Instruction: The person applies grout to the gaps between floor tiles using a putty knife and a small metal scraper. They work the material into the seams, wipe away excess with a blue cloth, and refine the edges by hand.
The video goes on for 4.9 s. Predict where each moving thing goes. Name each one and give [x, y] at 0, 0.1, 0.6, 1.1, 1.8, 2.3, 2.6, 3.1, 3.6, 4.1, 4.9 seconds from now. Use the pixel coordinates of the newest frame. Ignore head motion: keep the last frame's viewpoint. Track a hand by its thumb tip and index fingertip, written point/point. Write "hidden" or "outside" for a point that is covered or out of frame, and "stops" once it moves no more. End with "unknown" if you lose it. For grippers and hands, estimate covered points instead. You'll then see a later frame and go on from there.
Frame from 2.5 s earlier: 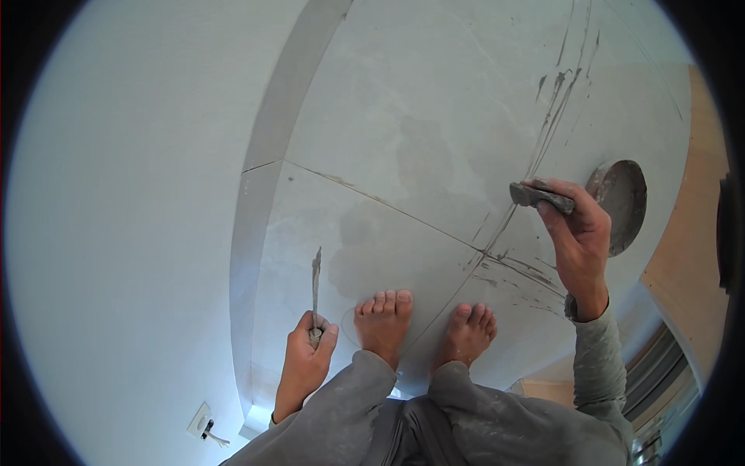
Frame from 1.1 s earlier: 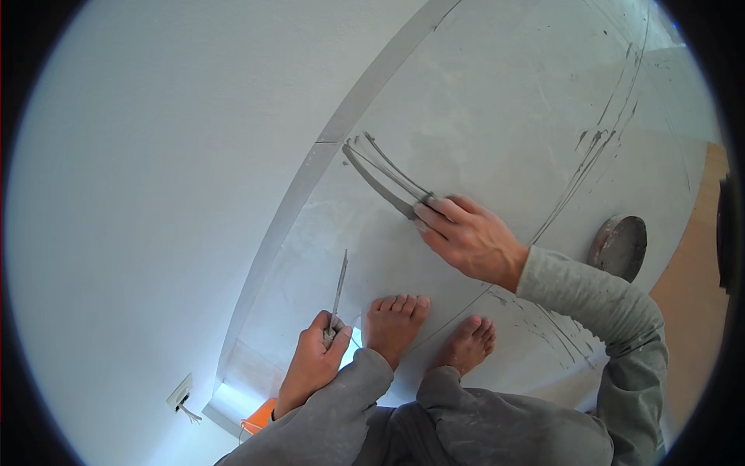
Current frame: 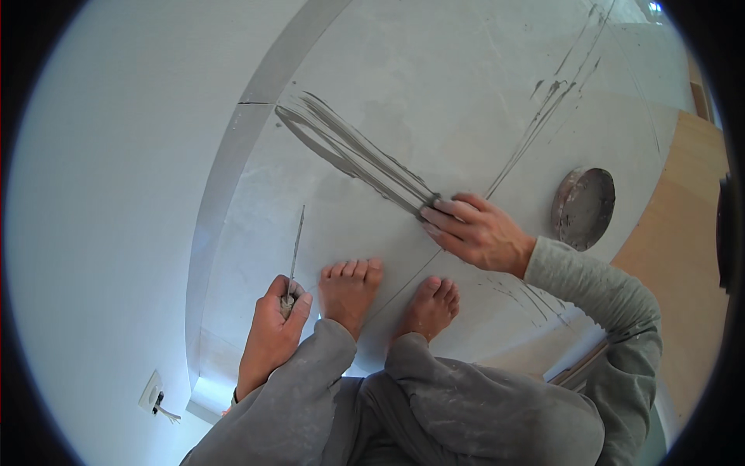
small dark grout spreader: [430, 206] [464, 228] [472, 241] [272, 134] [447, 229] [298, 120] [351, 163] [438, 242] [421, 7] outside outside
metal putty knife: [291, 274] [291, 273] [285, 276] [288, 274] [283, 274] [289, 278] [293, 271] [297, 265] [284, 268] [277, 273] [265, 279]
left hand: [307, 297]/[299, 302] [307, 296]/[299, 303] [303, 298]/[296, 304] [306, 296]/[297, 302] [300, 296]/[292, 304] [305, 300]/[298, 306] [309, 294]/[300, 300] [311, 290]/[303, 295] [301, 293]/[294, 295] [294, 297]/[292, 296] [286, 302]/[282, 305]
right hand: [449, 240]/[437, 227] [477, 260]/[467, 247] [487, 266]/[476, 255] [291, 125]/[281, 118] [452, 258]/[454, 252] [305, 112]/[296, 107] [403, 193]/[400, 183] [447, 258]/[444, 247] [427, 16]/[434, 15] outside outside

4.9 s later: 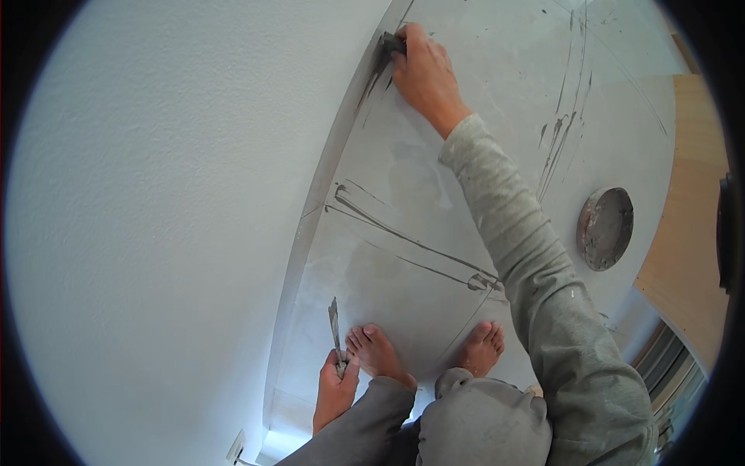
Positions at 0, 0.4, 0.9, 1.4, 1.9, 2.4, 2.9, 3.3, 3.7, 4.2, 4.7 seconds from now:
small dark grout spreader: [393, 44] [322, 218] [355, 133] [396, 37] [329, 212] [412, 8] [330, 189] outside [383, 82] [353, 201] [336, 218]
right hand: [401, 55]/[403, 40] [340, 224]/[338, 216] [364, 152]/[367, 142] [411, 49]/[416, 38] [351, 200]/[347, 186] [416, 20]/[424, 5] [355, 183]/[346, 160] outside [397, 93]/[394, 67] [350, 213]/[356, 202] [335, 225]/[341, 219]

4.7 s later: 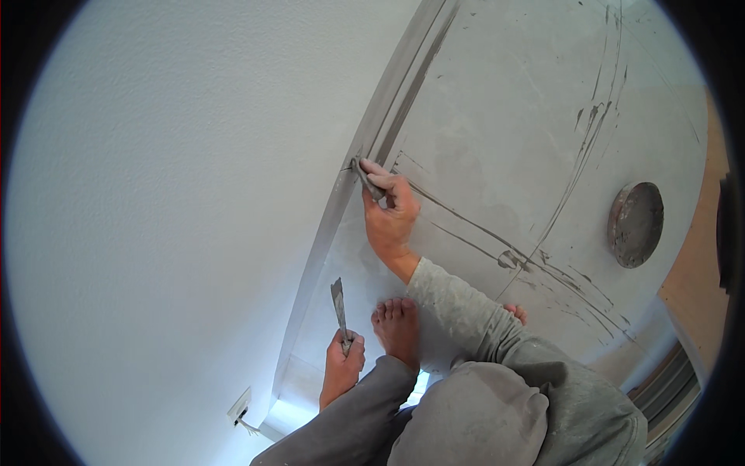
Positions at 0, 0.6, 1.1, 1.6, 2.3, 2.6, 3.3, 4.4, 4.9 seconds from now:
small dark grout spreader: [368, 181] [357, 200] [350, 188] [372, 177] [362, 184] [367, 182] [362, 184] [371, 171] [352, 174]
right hand: [365, 189]/[372, 182] [354, 211]/[358, 196] [346, 200]/[345, 179] [366, 190]/[371, 167] [358, 196]/[358, 172] [362, 196]/[365, 171] [360, 192]/[357, 171] [369, 182]/[366, 159] [356, 194]/[349, 171]

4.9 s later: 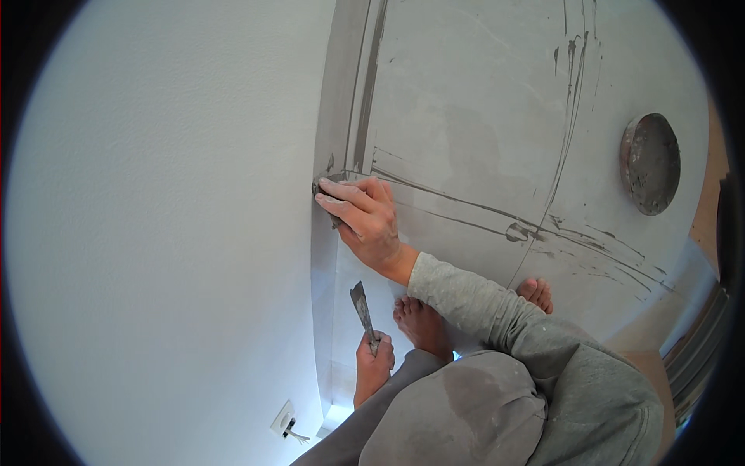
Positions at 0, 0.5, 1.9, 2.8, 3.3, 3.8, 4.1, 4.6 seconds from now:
small dark grout spreader: [331, 198] [335, 205] [349, 193] [359, 172] [341, 195] [356, 167] [371, 170] [405, 196]
metal putty knife: [365, 319] [366, 321] [365, 321] [366, 320] [365, 320] [369, 322] [372, 324] [380, 270]
left hand: [387, 337]/[385, 339] [387, 338]/[385, 340] [387, 339]/[385, 341] [387, 338]/[386, 340] [388, 338]/[386, 340] [389, 338]/[388, 342] [389, 340]/[390, 340] [390, 299]/[388, 302]
right hand: [342, 213]/[324, 199] [343, 210]/[328, 198] [354, 197]/[340, 179] [354, 176]/[358, 154] [342, 203]/[339, 183] [371, 171]/[351, 153] [382, 181]/[371, 170] [415, 210]/[402, 188]

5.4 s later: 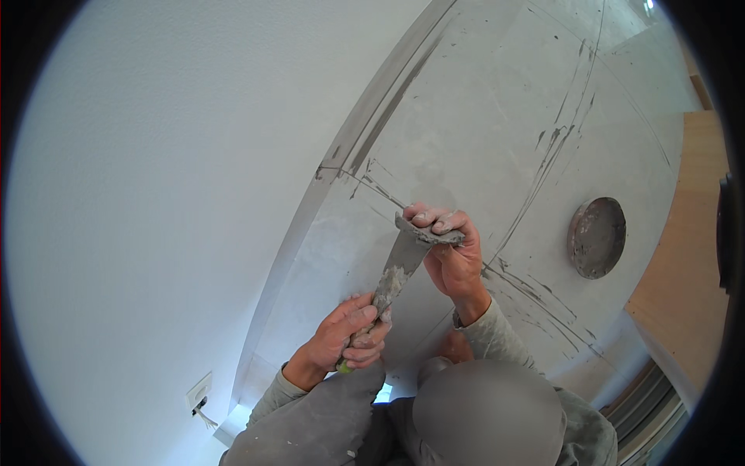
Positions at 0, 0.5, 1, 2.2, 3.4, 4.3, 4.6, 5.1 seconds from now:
small dark grout spreader: [431, 233] [440, 241] [455, 221] [373, 186] [305, 259] [340, 174] [288, 274] [303, 250]
metal putty knife: [390, 285] [387, 290] [362, 259] [308, 308] [291, 334] [284, 327] [280, 330] [281, 335]
left hand: [370, 307]/[388, 315] [366, 314]/[386, 321] [359, 290]/[366, 286] [310, 327]/[298, 304] [295, 344]/[294, 340] [291, 338]/[289, 330] [289, 342]/[288, 333] [289, 344]/[288, 336]
right hand: [439, 243]/[438, 233] [433, 244]/[440, 243] [454, 231]/[455, 211] [372, 197]/[372, 181] [321, 259]/[314, 253] [350, 194]/[344, 188] [303, 274]/[297, 270] [315, 259]/[308, 253]

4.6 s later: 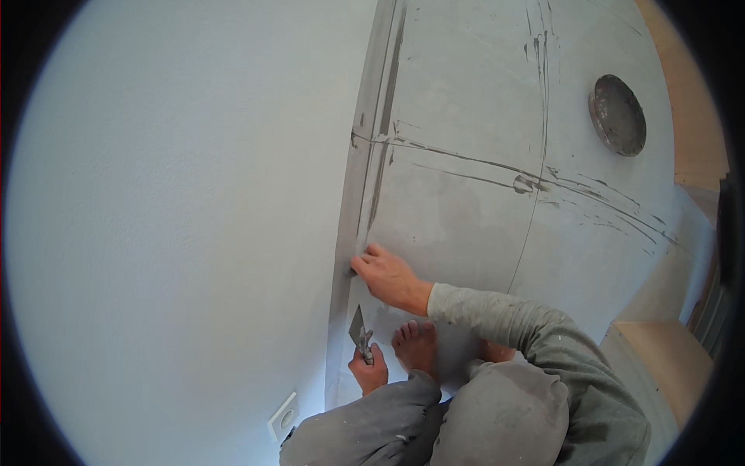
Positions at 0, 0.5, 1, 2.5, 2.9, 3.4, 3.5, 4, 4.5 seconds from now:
small dark grout spreader: [354, 269] [362, 240] [381, 121] [372, 167] [378, 139] [375, 134] [375, 136] [376, 135] [377, 162]
right hand: [369, 264]/[362, 260] [377, 245]/[368, 241] [395, 134]/[388, 124] [381, 163]/[379, 155] [381, 141]/[384, 132] [377, 137]/[382, 129] [377, 142]/[381, 134] [378, 141]/[382, 134] [380, 164]/[379, 158]

